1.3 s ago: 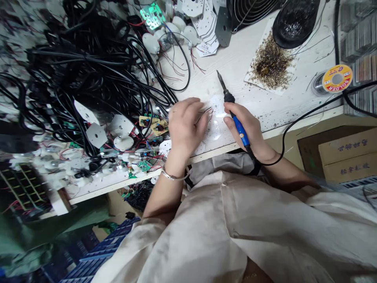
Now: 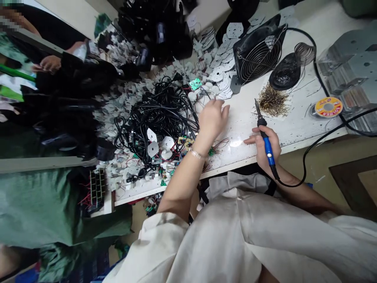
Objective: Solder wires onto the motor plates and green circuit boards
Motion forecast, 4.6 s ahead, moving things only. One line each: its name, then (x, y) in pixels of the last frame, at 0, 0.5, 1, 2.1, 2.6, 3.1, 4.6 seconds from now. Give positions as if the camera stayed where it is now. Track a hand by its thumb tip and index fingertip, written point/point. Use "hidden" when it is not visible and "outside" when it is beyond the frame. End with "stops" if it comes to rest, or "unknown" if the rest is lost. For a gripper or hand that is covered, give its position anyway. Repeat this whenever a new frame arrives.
blue soldering iron: (265, 140) (268, 141) (271, 141) (269, 142) (267, 143) (257, 142) (238, 135)
left hand: (225, 110)/(223, 107) (229, 87)/(227, 83) (230, 125)/(228, 114) unknown
right hand: (256, 139)/(256, 129) (259, 141)/(260, 132) (263, 141)/(265, 131) (261, 140)/(261, 131) (261, 141)/(261, 133) (247, 140)/(244, 132) (232, 135)/(226, 127)

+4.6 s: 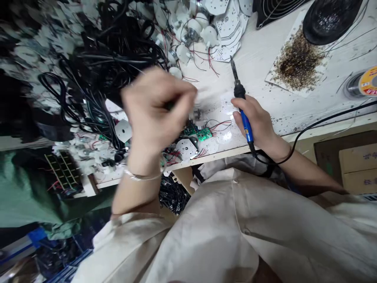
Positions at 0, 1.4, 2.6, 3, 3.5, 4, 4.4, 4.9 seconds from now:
blue soldering iron: (243, 115) (236, 116) (267, 124) (268, 123) (271, 123) (360, 114) (349, 104) (345, 106)
white perforated plate: (227, 102) (225, 118) (223, 113) stops
right hand: (234, 114)/(228, 103) (225, 118)/(219, 109) (254, 110)/(243, 116) (259, 109)/(245, 115) (266, 108)/(250, 113) (370, 89)/(350, 90) (346, 82)/(342, 77) (345, 87)/(340, 82)

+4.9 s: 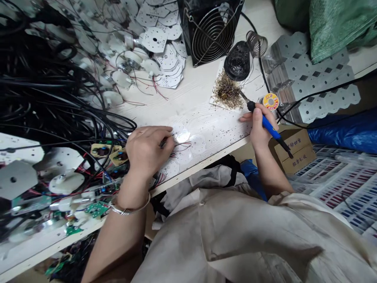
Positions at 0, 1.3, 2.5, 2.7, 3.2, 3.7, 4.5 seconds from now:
blue soldering iron: (263, 119) (213, 139) (216, 140) (220, 139) (196, 146) (198, 144) (206, 148)
left hand: (171, 135)/(173, 139) (169, 137)/(173, 140) (170, 138)/(173, 140) (169, 137)/(173, 140) (173, 136)/(176, 137) (89, 151)/(98, 146) (66, 152)/(70, 149)
right hand: (258, 108)/(256, 105) (200, 132)/(197, 134) (202, 133)/(199, 136) (209, 130)/(205, 131) (186, 147)/(177, 133) (191, 147)/(182, 134) (197, 151)/(189, 137)

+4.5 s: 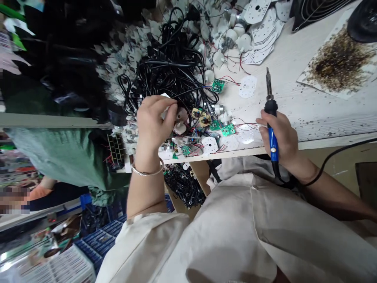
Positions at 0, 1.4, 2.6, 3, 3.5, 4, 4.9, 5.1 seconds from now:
blue soldering iron: (272, 130) (275, 122) (265, 118) (252, 111) (266, 122) (299, 126) (300, 124) (303, 123)
green circuit board with wires: (219, 86) (219, 86) (219, 86) (219, 86) (223, 101) stops
white perforated plate: (247, 86) (247, 86) (247, 86) (242, 109) (252, 112) (253, 108) stops
left hand: (181, 107)/(181, 106) (196, 100)/(200, 100) (218, 83)/(216, 82) (233, 103)/(234, 105) (247, 111)/(245, 116) (244, 114)/(245, 118) stops
right hand: (260, 131)/(258, 113) (264, 122)/(261, 107) (256, 119)/(253, 106) (247, 112)/(241, 100) (257, 121)/(252, 110) (288, 121)/(279, 114) (289, 114)/(278, 117) (295, 112)/(282, 115)

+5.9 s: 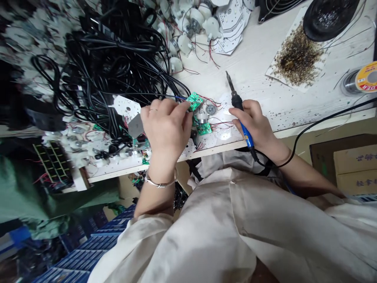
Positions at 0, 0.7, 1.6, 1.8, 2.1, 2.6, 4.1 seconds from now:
blue soldering iron: (242, 122) (241, 124) (240, 125) (240, 126) (256, 116) (268, 119) (277, 120)
left hand: (189, 111)/(189, 106) (213, 92)/(189, 64) (220, 109)/(218, 114) (219, 110)/(218, 114) (219, 110)/(218, 114) (218, 109)/(219, 114) (214, 111)/(218, 107)
right hand: (236, 122)/(230, 112) (236, 121)/(229, 112) (234, 123)/(227, 113) (235, 122)/(227, 113) (245, 115)/(242, 104) (257, 111)/(250, 111) (263, 113)/(265, 101)

